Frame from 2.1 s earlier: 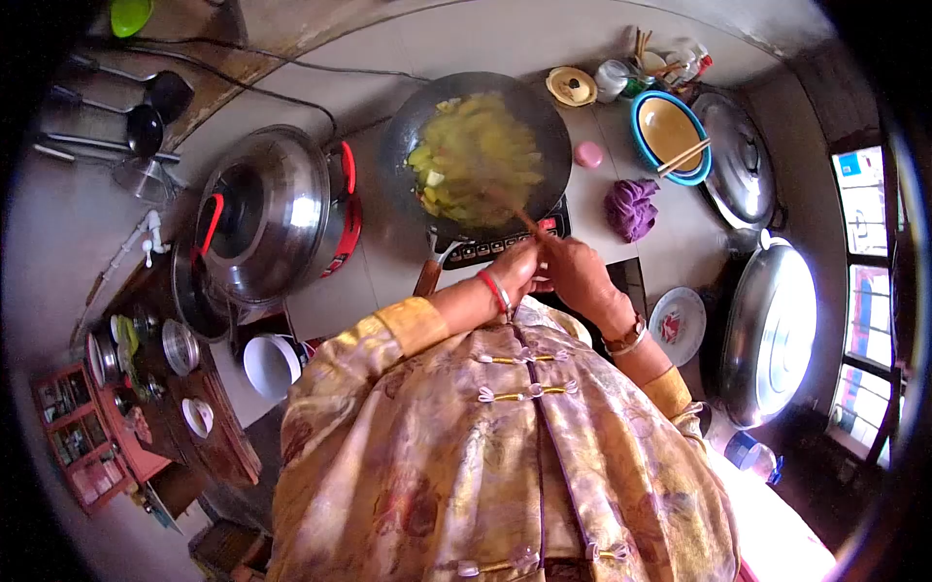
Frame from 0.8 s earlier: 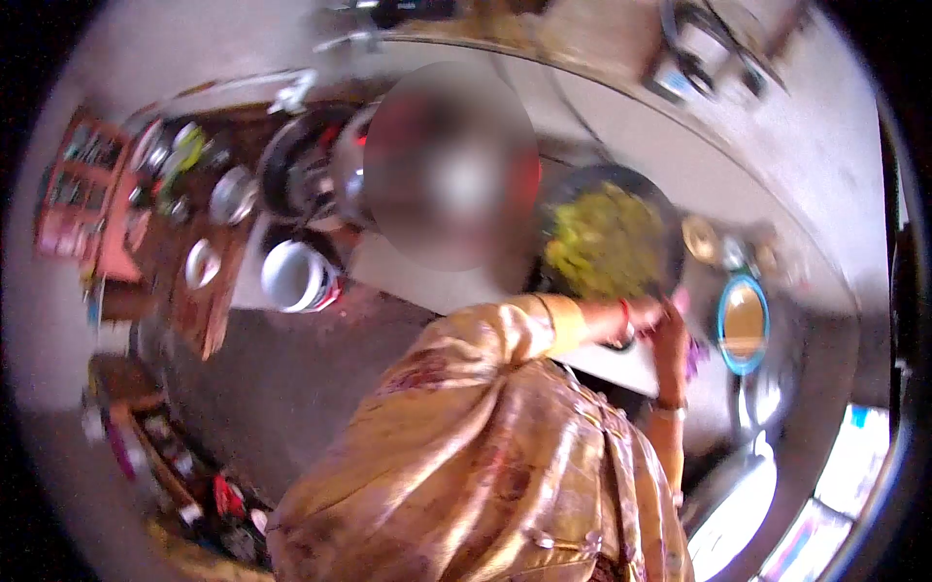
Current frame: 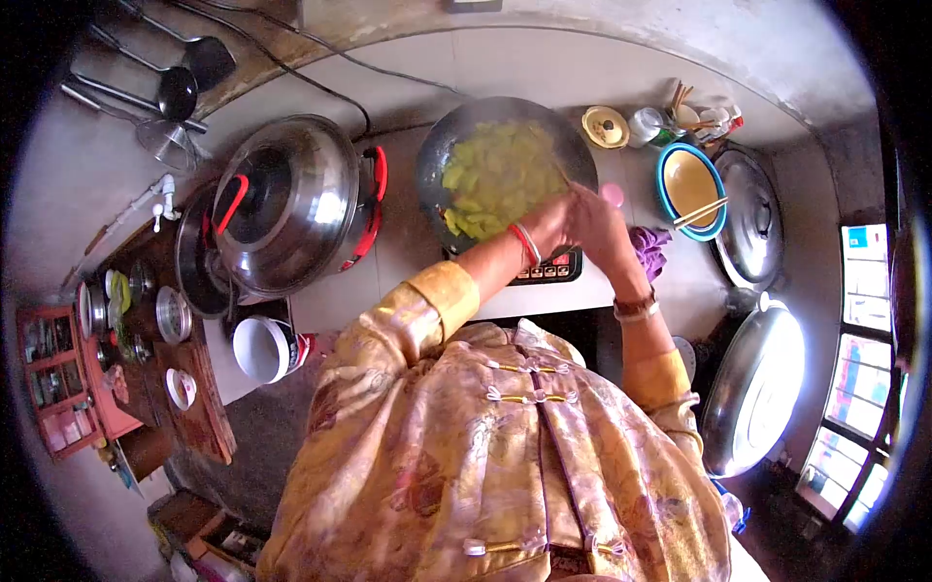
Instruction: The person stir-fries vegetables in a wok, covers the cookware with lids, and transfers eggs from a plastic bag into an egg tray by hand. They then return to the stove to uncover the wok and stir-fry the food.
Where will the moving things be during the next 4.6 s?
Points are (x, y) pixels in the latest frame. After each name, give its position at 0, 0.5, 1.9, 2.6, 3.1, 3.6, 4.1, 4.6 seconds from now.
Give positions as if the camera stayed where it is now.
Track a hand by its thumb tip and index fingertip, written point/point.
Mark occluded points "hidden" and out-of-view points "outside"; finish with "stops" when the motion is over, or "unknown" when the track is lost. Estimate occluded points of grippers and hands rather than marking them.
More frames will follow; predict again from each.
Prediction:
wooden spatula: (565, 178) (514, 246) (572, 172) (512, 201) (492, 184) (491, 188) (495, 212) (530, 252)
left hand: (576, 194)/(590, 206) (552, 272)/(569, 285) (589, 200)/(597, 220) (550, 224)/(563, 231) (504, 199)/(521, 210) (533, 235)/(545, 224) (524, 231)/(547, 235) (546, 247)/(578, 263)
right hand: (571, 209)/(565, 190) (554, 297)/(543, 268) (583, 210)/(577, 203) (557, 239)/(549, 228) (517, 224)/(512, 217) (523, 232)/(525, 228) (521, 245)/(520, 233) (549, 272)/(552, 271)

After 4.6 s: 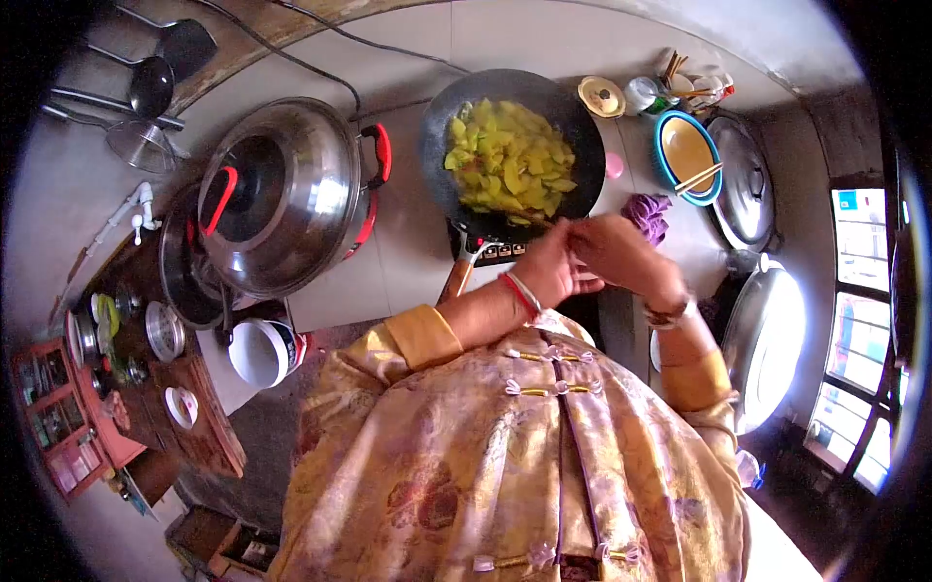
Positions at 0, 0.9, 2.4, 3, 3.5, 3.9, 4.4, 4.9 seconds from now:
wooden spatula: (550, 224) (583, 188) (597, 199) (530, 142) (524, 198) (524, 167) (518, 165) (537, 211)
left hand: (567, 218)/(599, 233) (613, 195)/(637, 217) (617, 237)/(624, 253) (547, 156)/(571, 163) (563, 226)/(585, 239) (553, 202)/(573, 218) (542, 183)/(564, 198) (580, 228)/(601, 235)
right hand: (574, 244)/(574, 242) (614, 236)/(615, 228) (610, 243)/(603, 228) (553, 169)/(539, 153) (568, 241)/(559, 219) (555, 203)/(539, 196) (552, 182)/(535, 175) (575, 226)/(558, 215)

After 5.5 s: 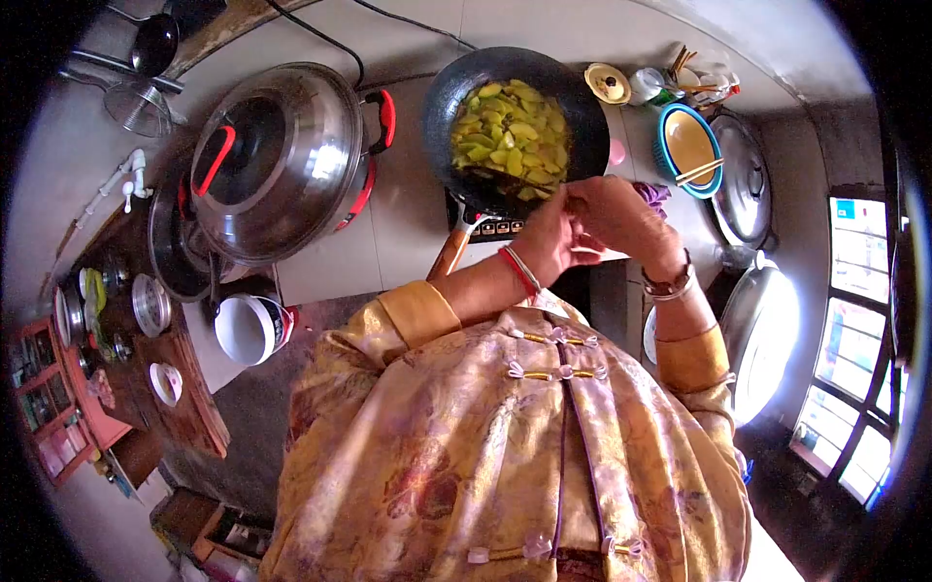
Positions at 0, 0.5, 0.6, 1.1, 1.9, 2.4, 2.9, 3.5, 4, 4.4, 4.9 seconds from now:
wooden spatula: (536, 188) (559, 193) (585, 211) (604, 187) (604, 153) (576, 138) (568, 141) (570, 150) (561, 171) (572, 170) (616, 188)
left hand: (565, 183)/(601, 207) (609, 199)/(627, 229) (624, 202)/(645, 248) (635, 217)/(647, 248) (510, 186)/(515, 190) (462, 203)/(465, 203) (453, 213)/(454, 211) (455, 215)/(457, 213) (463, 217)/(464, 215) (512, 138)/(510, 124) (516, 124)/(515, 118)
right hand: (576, 215)/(579, 213) (607, 224)/(606, 225) (628, 231)/(627, 233) (637, 211)/(633, 208) (631, 183)/(622, 168) (597, 165)/(587, 148) (587, 180)/(579, 153) (607, 202)/(588, 188) (585, 214)/(577, 188) (618, 232)/(598, 214) (635, 253)/(636, 233)

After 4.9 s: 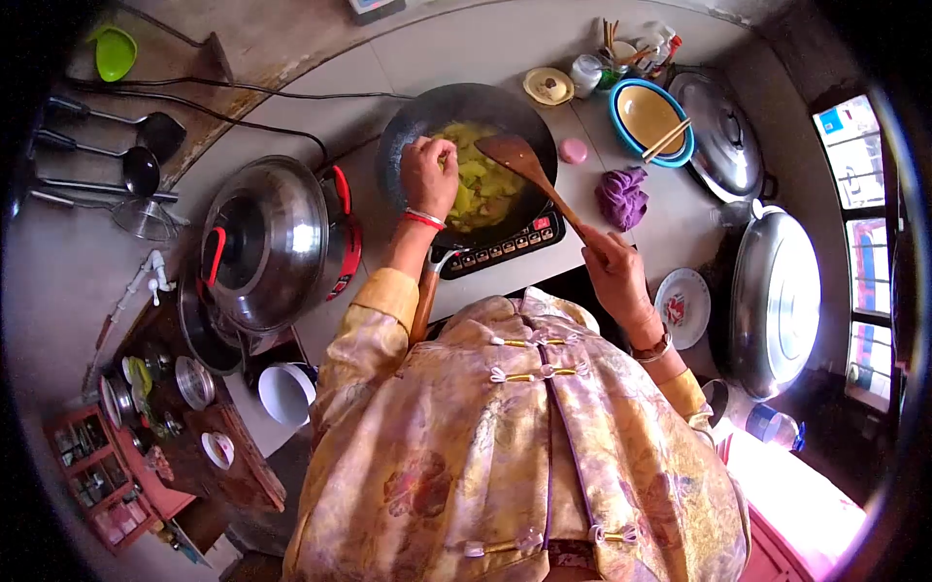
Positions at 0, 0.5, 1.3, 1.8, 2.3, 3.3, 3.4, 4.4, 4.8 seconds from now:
wooden spatula: (550, 191) (552, 195) (502, 180) (500, 191) (500, 194) (562, 226) (560, 228) (546, 239) (540, 243)
steel lid with red handle: (265, 242) (265, 242) (265, 242) (265, 242) (265, 243) (458, 169) (466, 171) (453, 164) (453, 164)
left hand: (454, 160)/(450, 155) (453, 147)/(443, 148) (442, 147)/(444, 169) (352, 207)/(352, 213) (230, 232)/(213, 224) (456, 138)/(427, 115) (474, 139)/(451, 117) (481, 194)/(476, 174) (458, 260)/(469, 253)
right hand: (589, 248)/(583, 227) (600, 254)/(592, 232) (562, 243)/(543, 229) (543, 231)/(532, 213) (541, 235)/(529, 217) (538, 249)/(524, 224) (541, 257)/(533, 236) (547, 258)/(532, 235) (476, 295)/(471, 276)

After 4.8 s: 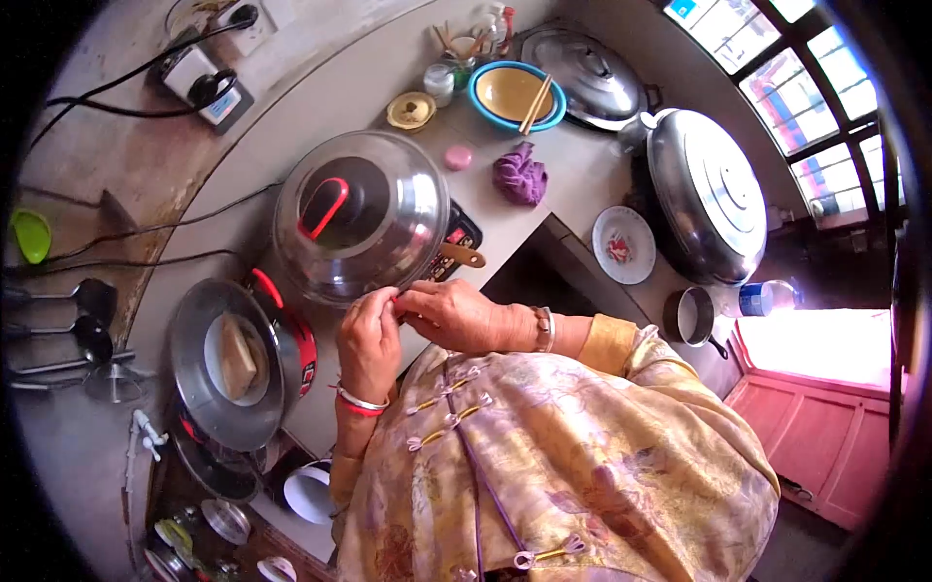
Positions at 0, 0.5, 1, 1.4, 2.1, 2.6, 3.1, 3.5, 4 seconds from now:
left hand: (384, 304)/(390, 293) (395, 316)/(402, 302) (380, 342)/(377, 340) (385, 457)/(381, 454) outside outside outside outside outside
right hand: (414, 326)/(401, 312) (422, 331)/(410, 325) (420, 323)/(405, 334) (417, 413)/(408, 423) outside outside outside outside outside

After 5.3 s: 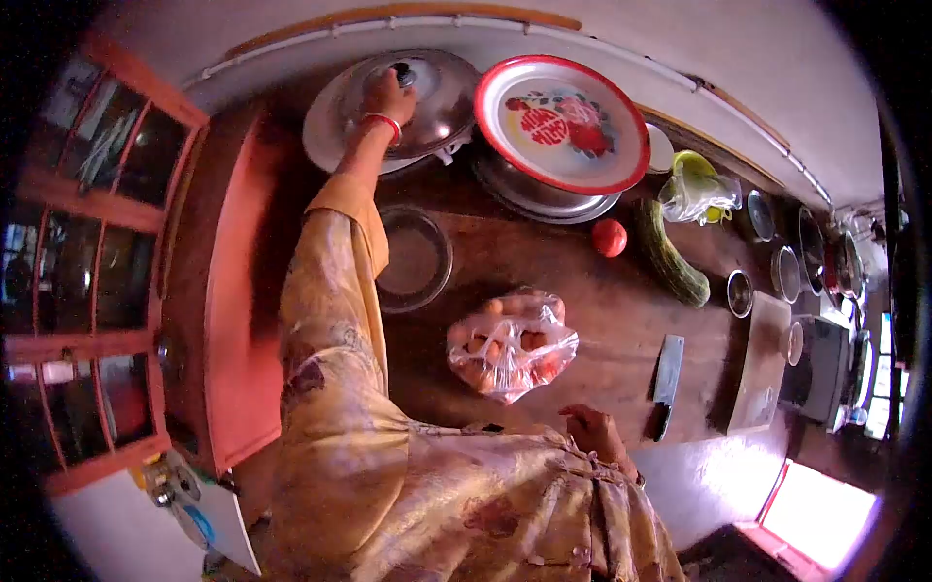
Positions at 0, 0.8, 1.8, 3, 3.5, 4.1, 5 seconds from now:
steel lid with black knob: (412, 102) (358, 86) (762, 464) (827, 451) (845, 437) (859, 366) (855, 269)
left hand: (411, 84)/(396, 69) (321, 58)/(314, 54) (738, 423)/(741, 406) (829, 426)/(829, 421) (847, 417)/(849, 410) (864, 350)/(867, 344) (861, 260)/(862, 253)
right hand: (570, 419)/(565, 413) (568, 423)/(563, 414) (673, 520)/(675, 512) (774, 498)/(776, 492) (814, 467)/(815, 463) (830, 429)/(830, 426) (853, 367)/(852, 364)

